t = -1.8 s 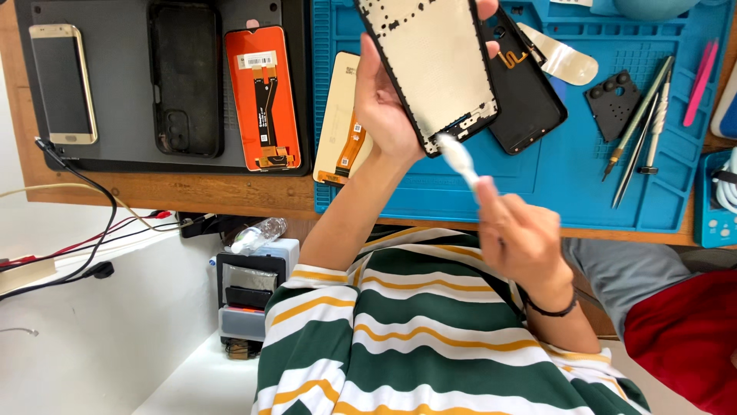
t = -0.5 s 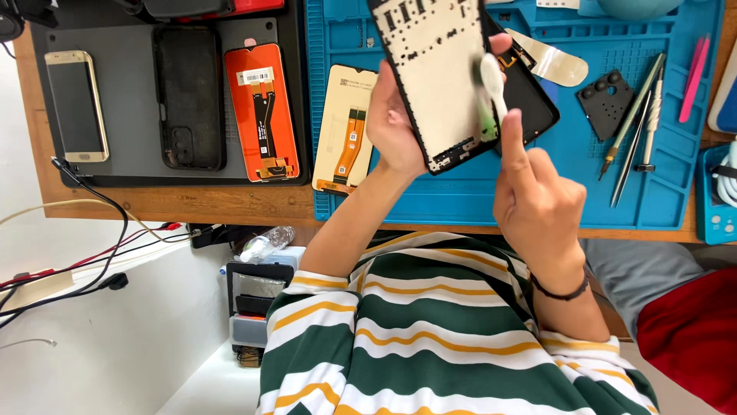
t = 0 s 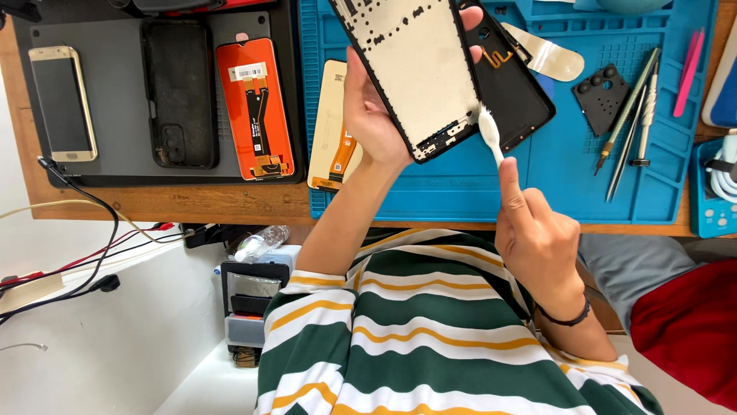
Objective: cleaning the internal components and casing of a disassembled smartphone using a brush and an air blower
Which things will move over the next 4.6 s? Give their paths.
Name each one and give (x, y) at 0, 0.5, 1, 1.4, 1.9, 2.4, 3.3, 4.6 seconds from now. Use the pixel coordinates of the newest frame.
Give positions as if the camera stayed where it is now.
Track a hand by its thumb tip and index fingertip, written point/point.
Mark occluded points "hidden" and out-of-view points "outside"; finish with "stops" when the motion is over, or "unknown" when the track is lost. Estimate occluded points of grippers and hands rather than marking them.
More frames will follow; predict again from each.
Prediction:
open smartphone chassis with battery: (415, 63) (426, 70) (447, 78) (468, 82) (432, 68) (462, 75) (444, 66) (445, 69)
green and white toothbrush: (501, 161) (501, 127) (517, 135) (538, 45) (509, 154) (481, 119) (476, 200) (553, 158)
left hand: (350, 56)/(391, 13) (370, 60)/(426, 21) (392, 68)/(432, 35) (413, 76)/(434, 25) (381, 63)/(424, 14) (405, 76)/(407, 28) (378, 58)/(407, 19) (382, 50)/(430, 19)
right hand: (512, 195)/(509, 167) (517, 172)/(510, 138) (532, 174)/(528, 143) (541, 100)/(556, 63) (521, 191)/(518, 163) (495, 165)/(493, 128) (502, 235)/(474, 201) (565, 183)/(553, 122)

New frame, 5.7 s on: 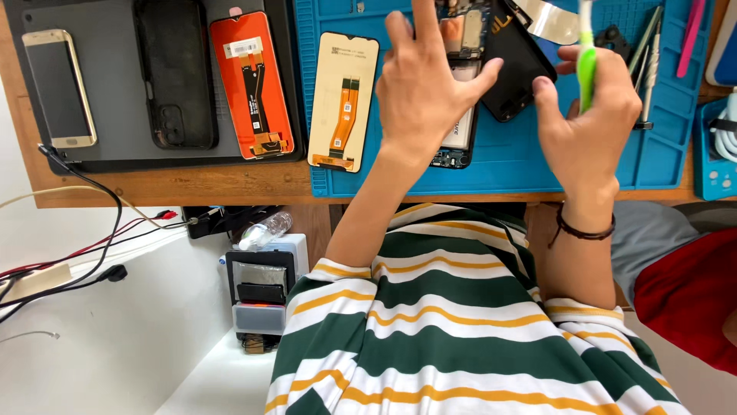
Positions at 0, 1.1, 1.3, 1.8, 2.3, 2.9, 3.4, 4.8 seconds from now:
open smartphone chassis with battery: (461, 78) (442, 78) (440, 125) stops
green and white toothbrush: (586, 55) (662, 115) (707, 113) (619, 93) (557, 104) (569, 102) (555, 113) (564, 116)
black phone back cover: (514, 63) (551, 55) (557, 49) (487, 27) (507, 35) (491, 34) (491, 33) (466, 36)
left hand: (501, 57)/outside (483, 51)/(418, 6) (488, 36)/outside (411, 33)/outside (439, 64)/(497, 0) (419, 51)/(474, 1) (415, 38)/outside (392, 62)/(447, 10)
right hand: (542, 76)/(558, 61) (602, 106)/(605, 113) (613, 102)/(606, 109) (632, 124)/(616, 86) (580, 127)/(570, 104) (587, 121)/(583, 103) (575, 130)/(565, 114) (579, 133)/(577, 120)

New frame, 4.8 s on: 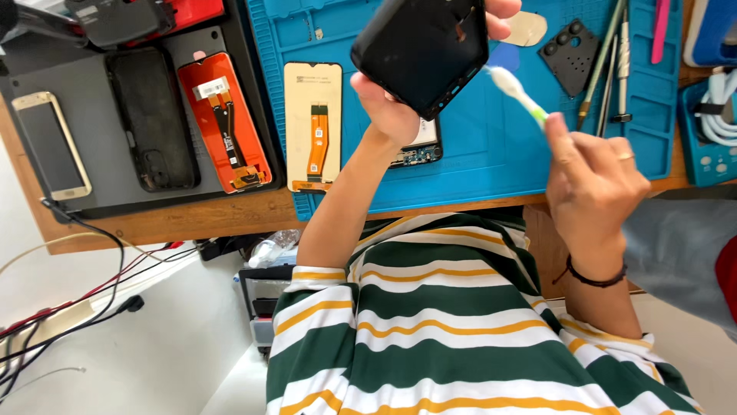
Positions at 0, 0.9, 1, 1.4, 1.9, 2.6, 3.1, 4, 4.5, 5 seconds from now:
green and white toothbrush: (539, 115) (531, 98) (537, 106) (526, 107) (514, 107) (556, 111) (479, 110) (483, 123) (506, 142) (481, 137)
black phone back cover: (424, 48) (403, 45) (411, 46) (411, 49) (410, 51) (407, 48) (402, 52) stops
left hand: (357, 80)/(405, 22) (320, 45)/outside (317, 45)/outside (327, 35)/outside (320, 29)/outside (316, 32)/outside (323, 34)/(405, 2) (325, 36)/outside (320, 38)/outside (318, 43)/outside
right hand: (557, 131)/(551, 118) (548, 109)/(541, 98) (546, 115)/(548, 108) (541, 119)/(535, 108) (542, 125)/(531, 109) (522, 150)/(544, 127) (475, 142)/(487, 120) (488, 149)/(494, 129) (500, 171)/(523, 142) (479, 166)/(489, 143)

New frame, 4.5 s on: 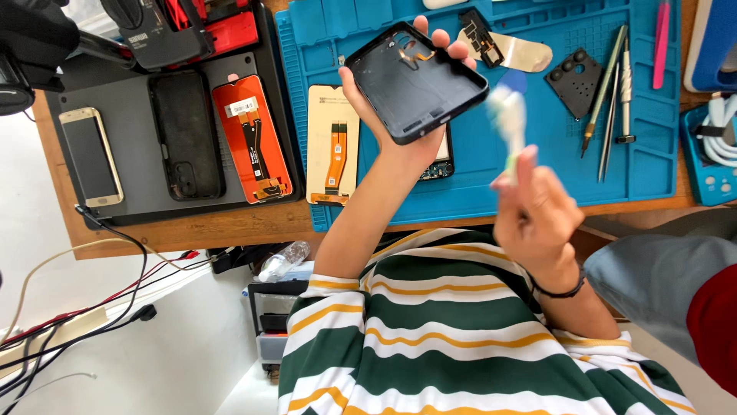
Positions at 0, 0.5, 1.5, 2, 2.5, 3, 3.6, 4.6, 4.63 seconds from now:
green and white toothbrush: (512, 156) (490, 152) (483, 156) (471, 165) (523, 154) (462, 186) (567, 102) (631, 124) (625, 130)
black phone back cover: (415, 81) (415, 78) (417, 80) (419, 80) (413, 79) (418, 84) (442, 78) (530, 94) (532, 94)
left hand: (343, 63)/(419, 25) (341, 66)/(413, 28) (339, 69)/(410, 32) (341, 68)/(413, 31) (336, 59)/(417, 20) (334, 57)/(439, 37) (375, 60)/(456, 44) (443, 160)/(432, 138) (453, 165)/(441, 141)
right hand: (507, 183)/(528, 156) (488, 179)/(497, 157) (485, 177)/(489, 159) (477, 185)/(480, 167) (513, 183)/(535, 155) (469, 201)/(469, 184) (524, 133)/(519, 109) (557, 148)/(563, 137) (557, 150)/(563, 139)

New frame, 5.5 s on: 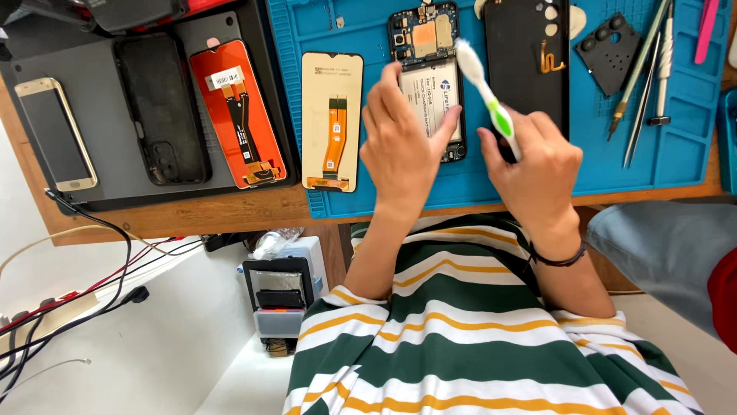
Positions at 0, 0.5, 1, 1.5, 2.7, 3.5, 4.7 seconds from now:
open smartphone chassis with battery: (428, 83) (432, 83) (446, 101) (440, 106) (433, 109) (454, 126) (441, 111)
green and white toothbrush: (493, 106) (570, 79) (626, 97) (650, 121) outside hidden hidden
left hand: (457, 104)/(398, 70) (458, 110)/(402, 59) (458, 117)/(403, 63) (448, 121)/(399, 70) (446, 108)/(390, 65) (459, 133)/(439, 81) (392, 112)/(487, 74)
right hand: (483, 127)/(498, 111) (565, 109)/(540, 123) (573, 123)/(578, 104) (608, 128)/(624, 104) outside outside unknown

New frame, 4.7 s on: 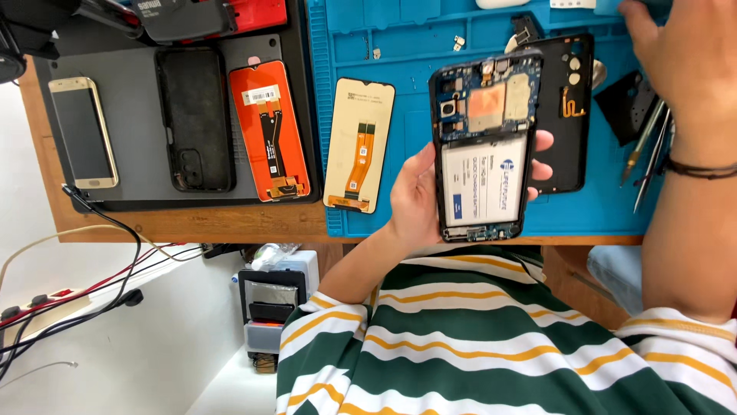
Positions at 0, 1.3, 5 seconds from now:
open smartphone chassis with battery: (485, 148) (489, 159) (476, 182)
blue rubber air blower: hidden (588, 144) (561, 116)
left hand: (434, 143)/(523, 117) (446, 136)/(478, 152) (463, 122)/(520, 141)

